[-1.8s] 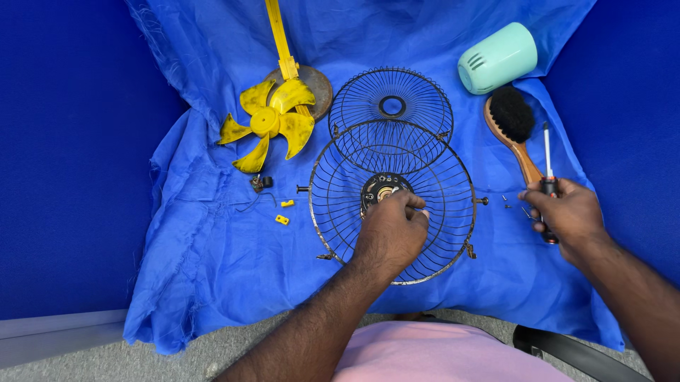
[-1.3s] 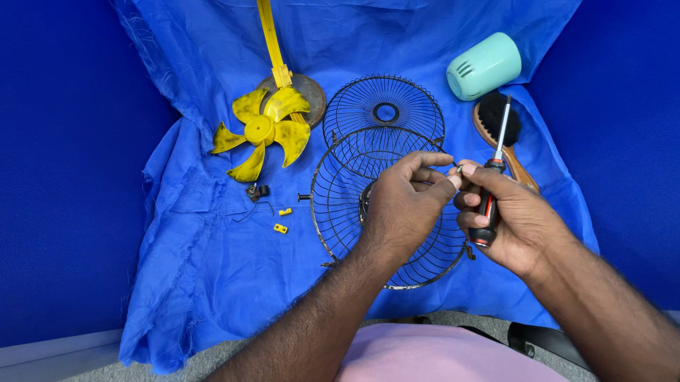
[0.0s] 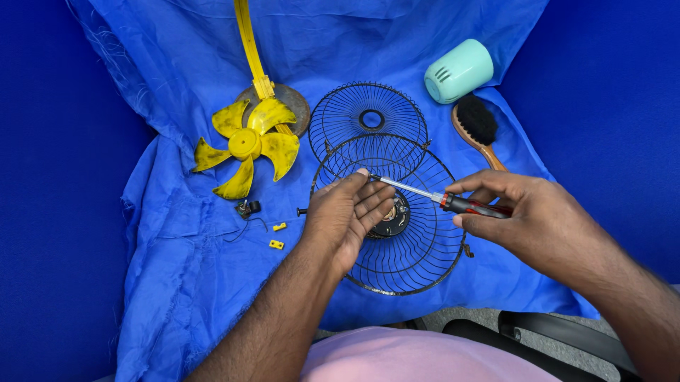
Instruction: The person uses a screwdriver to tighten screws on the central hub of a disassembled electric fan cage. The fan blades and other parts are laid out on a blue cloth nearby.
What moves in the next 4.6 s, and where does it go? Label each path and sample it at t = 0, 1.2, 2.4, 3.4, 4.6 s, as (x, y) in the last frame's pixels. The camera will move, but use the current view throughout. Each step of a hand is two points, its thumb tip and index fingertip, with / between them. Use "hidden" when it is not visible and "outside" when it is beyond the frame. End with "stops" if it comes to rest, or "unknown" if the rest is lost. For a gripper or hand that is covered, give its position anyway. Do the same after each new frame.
black and red screwdriver: (446, 202) (429, 131) (386, 163) (369, 173) (346, 185)
wire fan cage with motor hub: (386, 213) (386, 213) (386, 213) (369, 214) (366, 218)
left hand: (361, 172)/(367, 179) (359, 190)/(364, 184) (354, 211)/(362, 202) (343, 216)/(350, 203) (345, 217)/(351, 211)
right hand: (453, 226)/(445, 195) (450, 107)/(482, 54) (389, 162)/(399, 118) (372, 177)/(377, 136) (350, 191)/(345, 155)

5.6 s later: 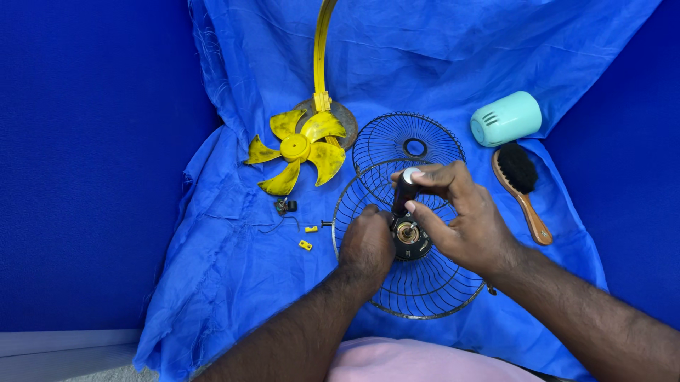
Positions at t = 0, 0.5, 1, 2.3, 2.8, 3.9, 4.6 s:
black and red screwdriver: (402, 197) (404, 194) (409, 192) (410, 193) (406, 190) (411, 194) (416, 197)
left hand: (384, 234)/(391, 226) (382, 234)/(387, 226) (386, 234)/(387, 227) (387, 233)/(392, 224) (396, 240)/(390, 216) (398, 249)/(383, 218) (398, 250)/(385, 219)
right hand: (409, 210)/(419, 178) (407, 206)/(420, 174) (407, 199)/(426, 168) (413, 199)/(421, 175) (408, 196)/(413, 168) (421, 199)/(424, 170) (412, 206)/(437, 175)

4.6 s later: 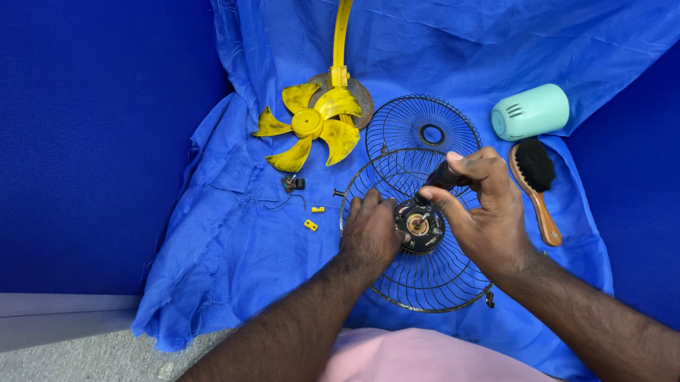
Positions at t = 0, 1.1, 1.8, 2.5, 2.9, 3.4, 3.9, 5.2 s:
black and red screwdriver: (431, 188) (485, 167) (445, 204) (431, 203) (437, 209) (438, 212) (444, 215) (465, 224)
wire fan cage with motor hub: (419, 226) (421, 227) (423, 229) (369, 182) (375, 185) (378, 183) (389, 182) (411, 184)
left hand: (406, 241)/(394, 209) (367, 199)/(374, 213) (384, 197)/(392, 211) (356, 160)/(350, 161) (369, 158)/(361, 160) (377, 151)/(371, 158) (394, 152)/(386, 143) (424, 153)/(414, 159)
right hand: (426, 197)/(456, 167) (515, 189)/(496, 186) (435, 216)/(437, 223) (431, 223)/(436, 209) (438, 231)/(444, 216) (437, 231)/(442, 223) (442, 232)/(450, 224) (474, 230)/(470, 238)

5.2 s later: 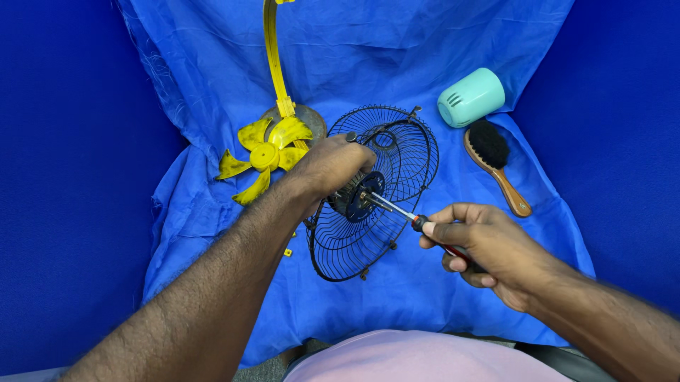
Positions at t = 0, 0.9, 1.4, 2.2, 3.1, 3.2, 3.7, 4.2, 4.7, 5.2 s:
right hand: (429, 227)/(430, 236) (437, 218)/(430, 227) (437, 222)/(433, 234) (435, 236)/(436, 236) (436, 232)/(443, 246) (434, 232)/(439, 247) (438, 229)/(441, 240) (436, 236)/(437, 233) (436, 234)/(437, 232) (441, 234)/(437, 227)

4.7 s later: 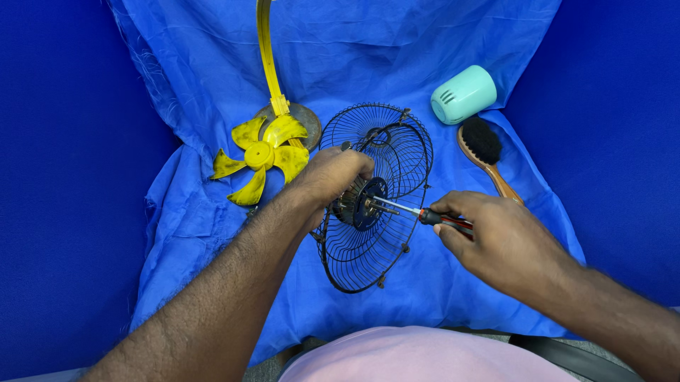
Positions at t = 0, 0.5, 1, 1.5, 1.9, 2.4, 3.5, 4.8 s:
right hand: (432, 233)/(433, 232) (437, 234)/(433, 227) (434, 228)/(434, 234) (438, 224)/(432, 231) (425, 240)/(423, 228) (438, 247)/(434, 228) (432, 240)/(436, 242) (433, 223)/(438, 231)

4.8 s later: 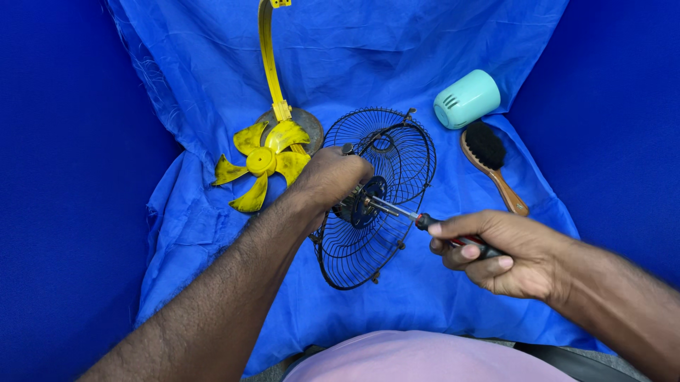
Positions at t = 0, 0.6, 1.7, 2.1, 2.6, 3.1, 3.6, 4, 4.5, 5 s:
black and red screwdriver: (428, 223) (427, 222) (420, 222) (422, 218) (420, 216) (430, 209) (441, 216) (435, 227) (443, 226) (456, 217)
wire fan cage with motor hub: (368, 202) (365, 200) (363, 201) (362, 199) (358, 198) (369, 216) (376, 237) (374, 234) (375, 238) (368, 242)
left hand: (365, 174)/(364, 177) (364, 174)/(362, 179) (361, 176)/(362, 177) (358, 175)/(357, 178) (354, 174)/(354, 178) (338, 187)/(341, 192) (329, 225)/(340, 225) (322, 225)/(336, 225) (316, 225)/(319, 227) (301, 239)/(299, 233)
right hand: (435, 225)/(439, 233) (441, 211)/(434, 233) (428, 229)/(435, 238) (428, 233)/(427, 228) (430, 206)/(427, 222) (444, 220)/(434, 198) (430, 239)/(426, 231) (424, 248)/(419, 240) (429, 247)/(428, 239) (443, 237)/(441, 226)

